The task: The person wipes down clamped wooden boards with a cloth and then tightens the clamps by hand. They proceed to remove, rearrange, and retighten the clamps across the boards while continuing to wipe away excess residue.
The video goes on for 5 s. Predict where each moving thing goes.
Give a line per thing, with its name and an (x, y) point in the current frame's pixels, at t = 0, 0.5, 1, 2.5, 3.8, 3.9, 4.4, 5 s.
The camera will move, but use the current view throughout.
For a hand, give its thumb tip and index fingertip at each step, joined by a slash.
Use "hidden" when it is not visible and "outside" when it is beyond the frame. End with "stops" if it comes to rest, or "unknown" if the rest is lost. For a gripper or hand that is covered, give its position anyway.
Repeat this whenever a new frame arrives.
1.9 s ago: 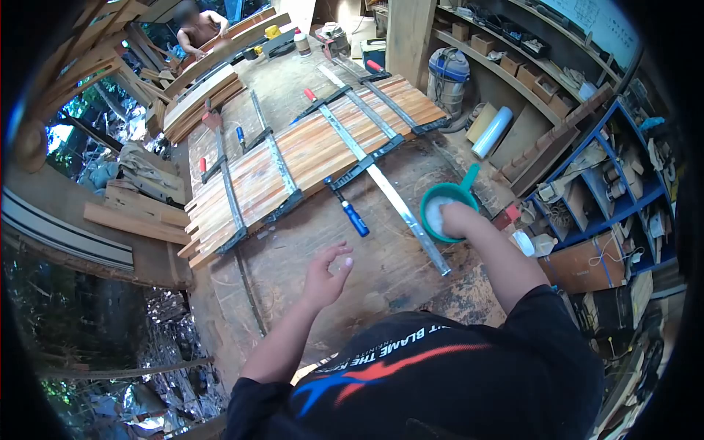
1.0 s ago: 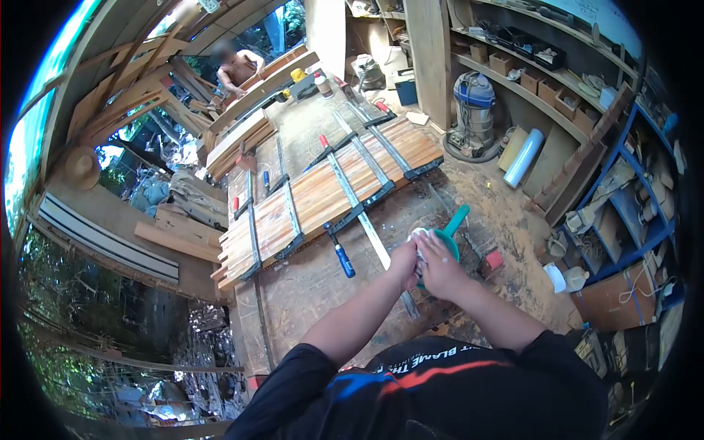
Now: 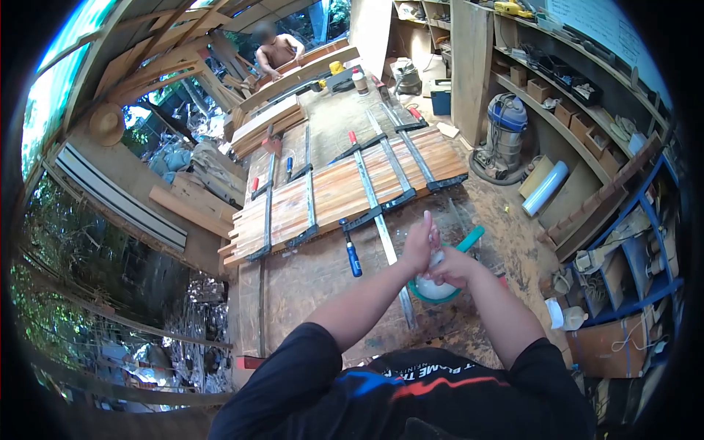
white wiping cloth: (437, 261) (436, 229) (427, 252) (250, 242) (256, 244) (253, 242) (265, 212) (247, 217)
left hand: (425, 211)/(434, 238) (440, 223)/(436, 241) (424, 256)/(422, 239) (250, 247)/(253, 244) (255, 247)/(255, 238) (253, 247)/(254, 238) (263, 212)/(264, 212) (245, 214)/(246, 214)
right hand: (426, 278)/(419, 262) (426, 263)/(428, 257) (425, 264)/(432, 245) (291, 217)/(296, 202) (295, 213)/(298, 200) (292, 213)/(295, 201) (292, 213)/(295, 202) (288, 217)/(287, 197)

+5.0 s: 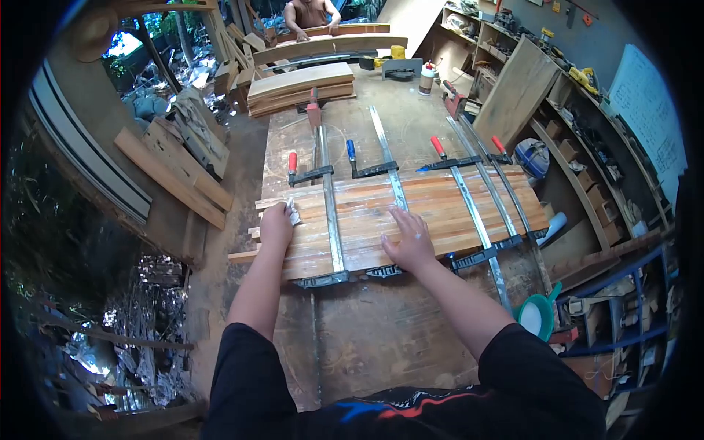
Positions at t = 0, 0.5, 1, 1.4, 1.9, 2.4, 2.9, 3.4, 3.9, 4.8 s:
white wiping cloth: (290, 212) (320, 186) (272, 198) (280, 195) (315, 200) (307, 199) (300, 200) (283, 206) (267, 199) (316, 191)
left hand: (289, 208)/(287, 207) (317, 182)/(315, 181) (286, 201)/(290, 194) (279, 194)/(280, 192) (318, 204)/(317, 200) (324, 209)/(320, 195) (313, 215)/(306, 197) (304, 201)/(297, 187) (272, 211)/(269, 197) (322, 204)/(319, 192)

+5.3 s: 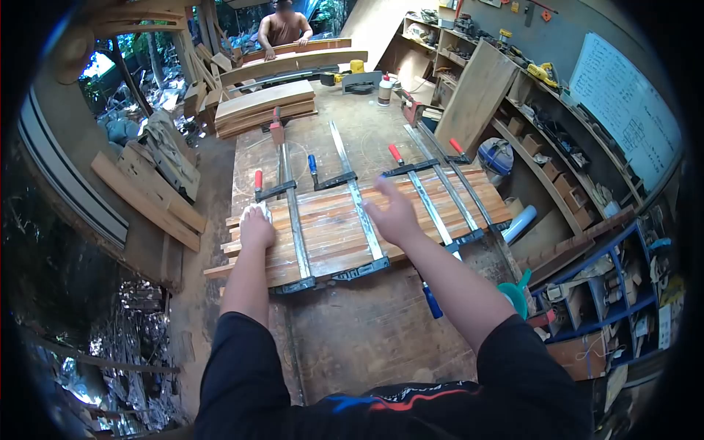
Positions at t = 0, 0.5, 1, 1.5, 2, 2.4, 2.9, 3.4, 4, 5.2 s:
white wiping cloth: (257, 210) (261, 210) (251, 209) (258, 216) (243, 212) (280, 223) (266, 212) (284, 209) (253, 216) (256, 203)
left hand: (266, 219)/(257, 208) (272, 220)/(270, 214) (263, 218)/(256, 209) (262, 226)/(255, 220) (244, 225)/(238, 211) (283, 234)/(278, 218) (266, 222)/(258, 207) (287, 219)/(279, 207) (256, 226)/(253, 212) (253, 213)/(250, 201)
right hand: (360, 215)/(374, 180) (341, 244)/(359, 212) (356, 241)/(371, 203) (358, 241)/(374, 204) (357, 243)/(368, 206) (347, 208)/(352, 166) (341, 241)/(350, 211) (336, 243)/(347, 215) (333, 229)/(341, 196) (349, 249)/(355, 220)

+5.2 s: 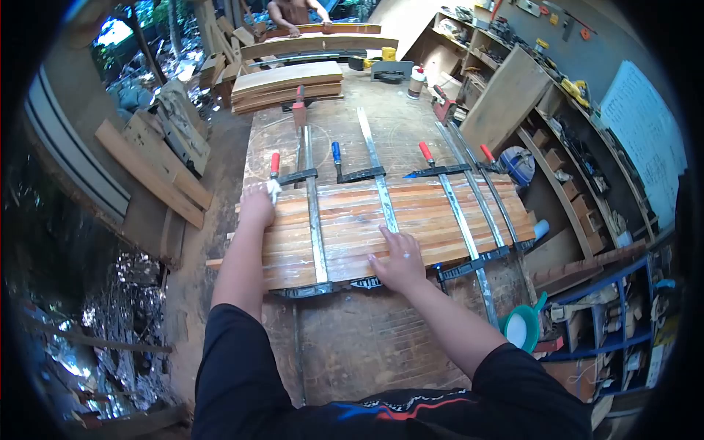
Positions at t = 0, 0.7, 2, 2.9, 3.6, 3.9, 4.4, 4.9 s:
white wiping cloth: (271, 189) (299, 201) (296, 247) (300, 267) (263, 253) (269, 224) (290, 184) (307, 236)
left hand: (267, 200)/(264, 186) (301, 216)/(300, 199) (288, 261)/(286, 243) (304, 285)/(301, 264) (262, 268)/(256, 246) (271, 235)/(255, 213) (289, 191)/(284, 173) (307, 241)/(305, 234)
right hand: (374, 256)/(384, 225) (375, 255)/(387, 227) (437, 172)/(448, 174) (407, 232)/(418, 222) (405, 232)/(417, 222) (405, 232)/(416, 223) (404, 234)/(413, 225) (405, 235)/(411, 227)

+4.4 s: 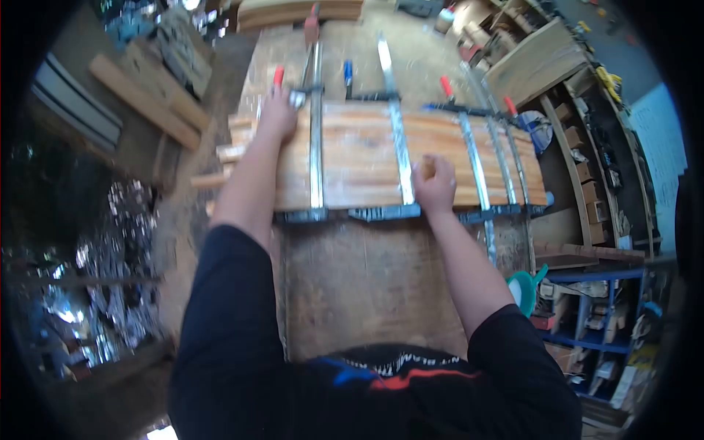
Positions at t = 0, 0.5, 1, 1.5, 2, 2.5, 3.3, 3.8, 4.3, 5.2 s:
white wiping cloth: (293, 99) (305, 155) (300, 150) (306, 122) (303, 165) (306, 108) (307, 105) (257, 134) (265, 124) (264, 165)
left hand: (291, 106)/(287, 87) (305, 160)/(303, 153) (300, 151)/(299, 147) (307, 127)/(301, 128) (299, 171)/(296, 166) (304, 112)/(300, 112) (300, 107)/(299, 103) (252, 139)/(250, 138) (257, 127)/(257, 125) (264, 161)/(261, 157)
right hand: (415, 166)/(426, 159) (416, 167)/(424, 160) (419, 169)/(427, 162) (419, 169)/(425, 165) stops

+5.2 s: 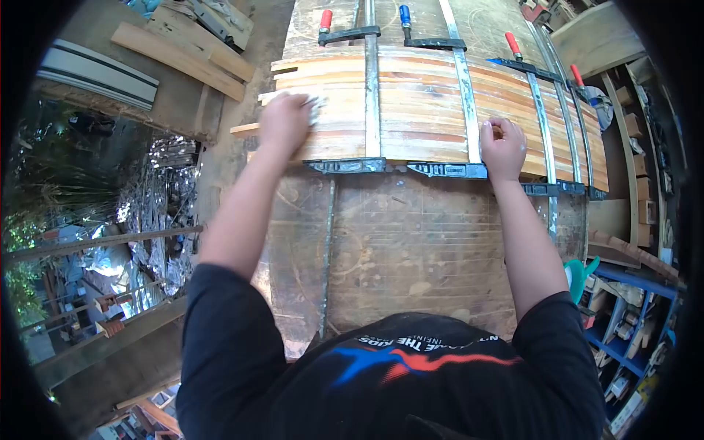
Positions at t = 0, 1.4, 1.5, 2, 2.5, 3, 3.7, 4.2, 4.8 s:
white wiping cloth: (312, 109) (353, 92) (312, 93) (306, 84) (247, 59) (271, 58) (268, 62) (283, 57) (350, 46)
left hand: (312, 105)/(309, 101) (353, 93)/(351, 87) (317, 96)/(311, 90) (301, 82)/(298, 80) (243, 60)/(237, 59) (265, 65)/(257, 65) (266, 68)/(258, 67) (283, 57)/(283, 55) (347, 46)/(346, 47)

